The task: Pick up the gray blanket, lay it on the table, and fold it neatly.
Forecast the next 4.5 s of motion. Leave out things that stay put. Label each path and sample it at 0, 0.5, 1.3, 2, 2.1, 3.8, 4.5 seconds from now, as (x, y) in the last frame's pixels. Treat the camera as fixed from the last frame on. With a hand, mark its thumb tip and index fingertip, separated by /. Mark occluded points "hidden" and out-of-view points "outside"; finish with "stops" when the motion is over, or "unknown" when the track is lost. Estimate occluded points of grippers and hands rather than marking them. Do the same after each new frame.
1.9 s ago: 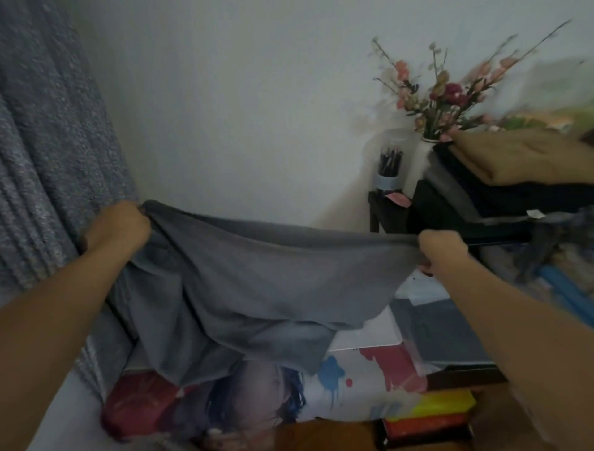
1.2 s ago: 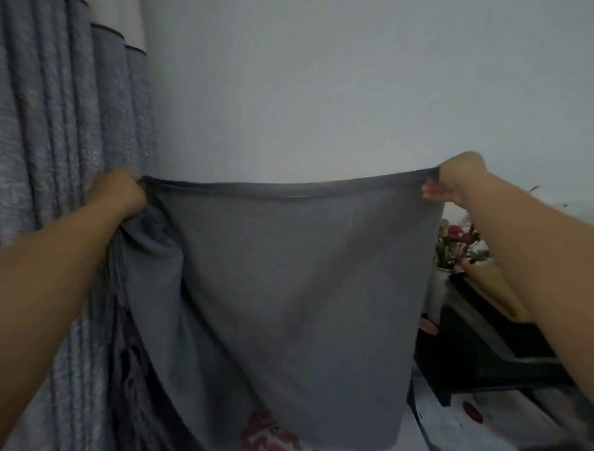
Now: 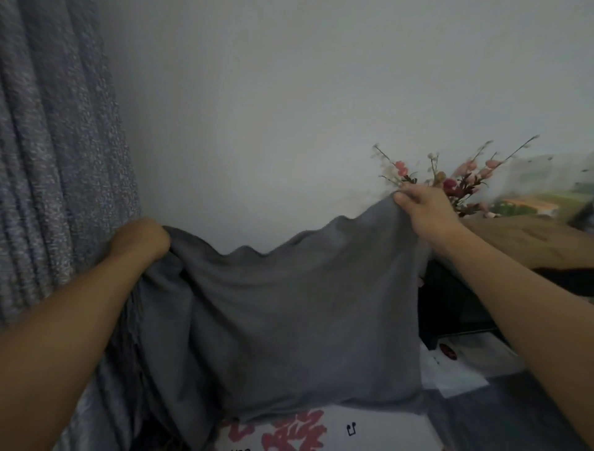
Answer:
gray fringed blanket: (288, 325) (291, 390) (262, 378) (291, 374) (310, 385) outside (276, 270)
left hand: (154, 238)/(149, 237) (295, 296)/(288, 301) (218, 230)/(224, 236) (97, 210)/(102, 215) (109, 237)/(119, 243) outside (150, 134)/(156, 130)
right hand: (397, 194)/(392, 197) (283, 283)/(275, 286) (378, 397)/(381, 402) (425, 247)/(417, 247) (423, 258)/(403, 251) (585, 236)/(545, 220) (368, 145)/(360, 140)

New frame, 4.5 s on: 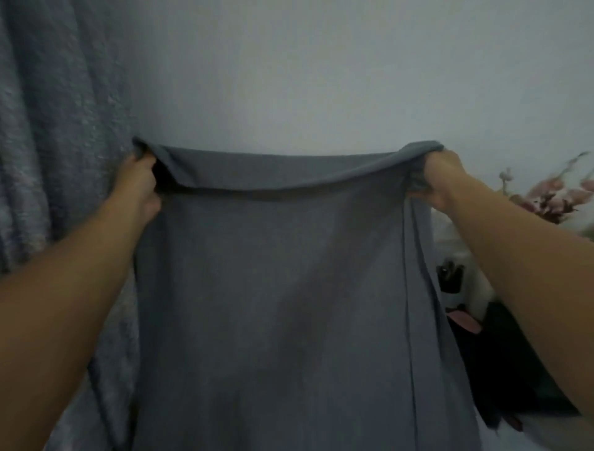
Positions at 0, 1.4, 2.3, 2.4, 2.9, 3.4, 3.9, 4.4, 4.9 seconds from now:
gray fringed blanket: (292, 307) (274, 395) (283, 289) (287, 299) (283, 332) (260, 402) outside hidden outside
left hand: (162, 147)/(170, 143) (127, 240)/(140, 225) (94, 104)/(105, 99) (125, 135)/(133, 127) (164, 200)/(165, 188) (79, 138)/(83, 125) unknown
right hand: (415, 160)/(405, 153) (458, 243)/(468, 234) (524, 57)/(481, 90) (475, 114)/(448, 131) (443, 187)/(424, 185) (540, 142)/(510, 133) unknown

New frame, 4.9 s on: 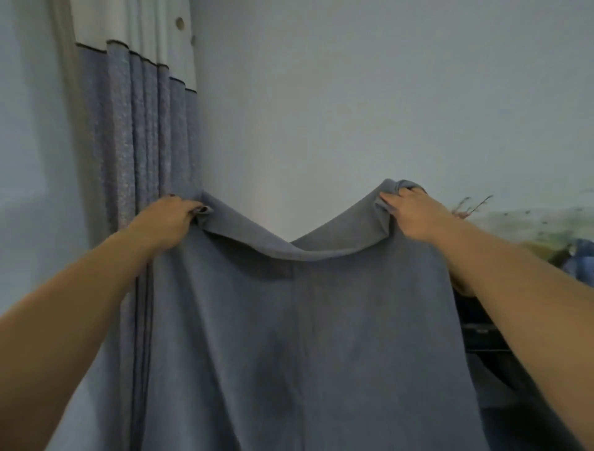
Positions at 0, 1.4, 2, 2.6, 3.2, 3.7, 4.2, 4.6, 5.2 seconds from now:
gray fringed blanket: (306, 339) (292, 418) (285, 392) (291, 431) (294, 424) (299, 431) (296, 418) (292, 414) (282, 422)
left hand: (191, 211)/(200, 205) (199, 368)/(204, 376) (215, 300)/(219, 297) (192, 412)/(198, 399) (219, 394)/(219, 388) (196, 420)/(191, 417) (188, 445)/outside outside (184, 442)/(163, 450)
right hand: (396, 208)/(383, 191) (380, 387)/(374, 382) (361, 306)/(359, 302) (392, 425)/(382, 412) (352, 397)/(350, 397) (326, 399)/(335, 414) (295, 424)/(293, 417) (282, 443)/(280, 436) (382, 450)/(400, 439)

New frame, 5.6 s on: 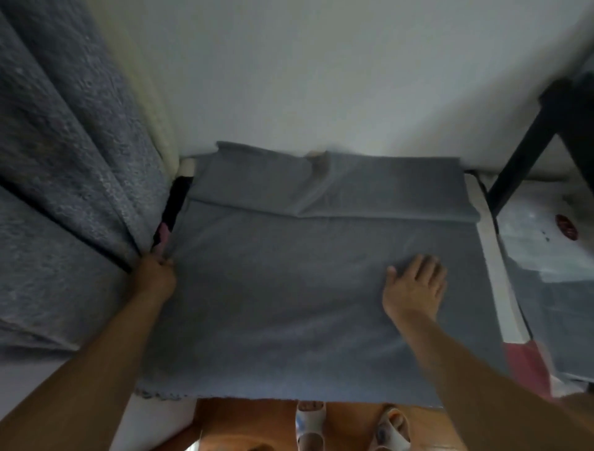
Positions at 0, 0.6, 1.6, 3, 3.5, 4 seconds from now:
gray fringed blanket: (320, 279) (325, 280) (295, 254) (309, 279) (309, 279) (328, 288)
left hand: (170, 262)/(166, 239) (162, 264)/(161, 265) (151, 263)/(157, 261) (291, 361)/(278, 323) (296, 361)/(280, 327) outside
right hand: (389, 267)/(414, 257) (288, 236)/(309, 222) (158, 226)/(156, 215) (442, 342)/(465, 329) (564, 421)/(560, 403) (493, 384)/(492, 390)

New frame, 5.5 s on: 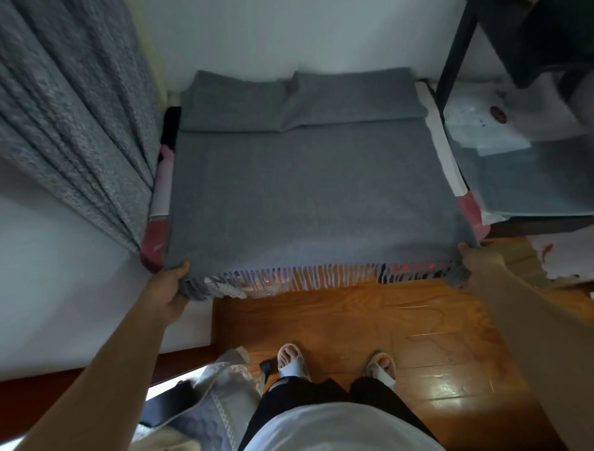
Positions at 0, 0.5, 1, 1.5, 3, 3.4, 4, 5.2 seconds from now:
gray fringed blanket: (306, 191) (308, 155) (307, 160) (303, 144) (302, 148) (307, 167) (309, 180) (309, 180)
left hand: (187, 263)/(193, 259) (161, 161)/(172, 154) (173, 129)/(181, 152) (261, 169)/(262, 168) (217, 188)/(215, 186) (222, 231)/(205, 236) (232, 290)/(226, 267) (242, 189)/(241, 186)

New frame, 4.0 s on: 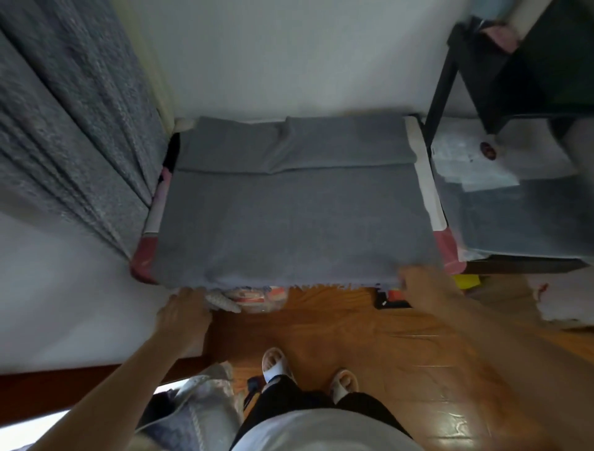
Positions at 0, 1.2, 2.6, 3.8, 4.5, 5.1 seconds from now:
gray fringed blanket: (297, 205) (297, 205) (291, 198) (303, 221) stops
left hand: (205, 308)/(204, 285) (224, 214)/(226, 210) (195, 159)/(200, 153) (191, 159)/(174, 161) (203, 159)/(180, 164) (182, 153)/(171, 138)
right hand: (404, 285)/(401, 284) (346, 206)/(347, 202) (367, 134)/(370, 134) (326, 173)/(317, 164) (315, 177)/(310, 162) (313, 175)/(310, 161)

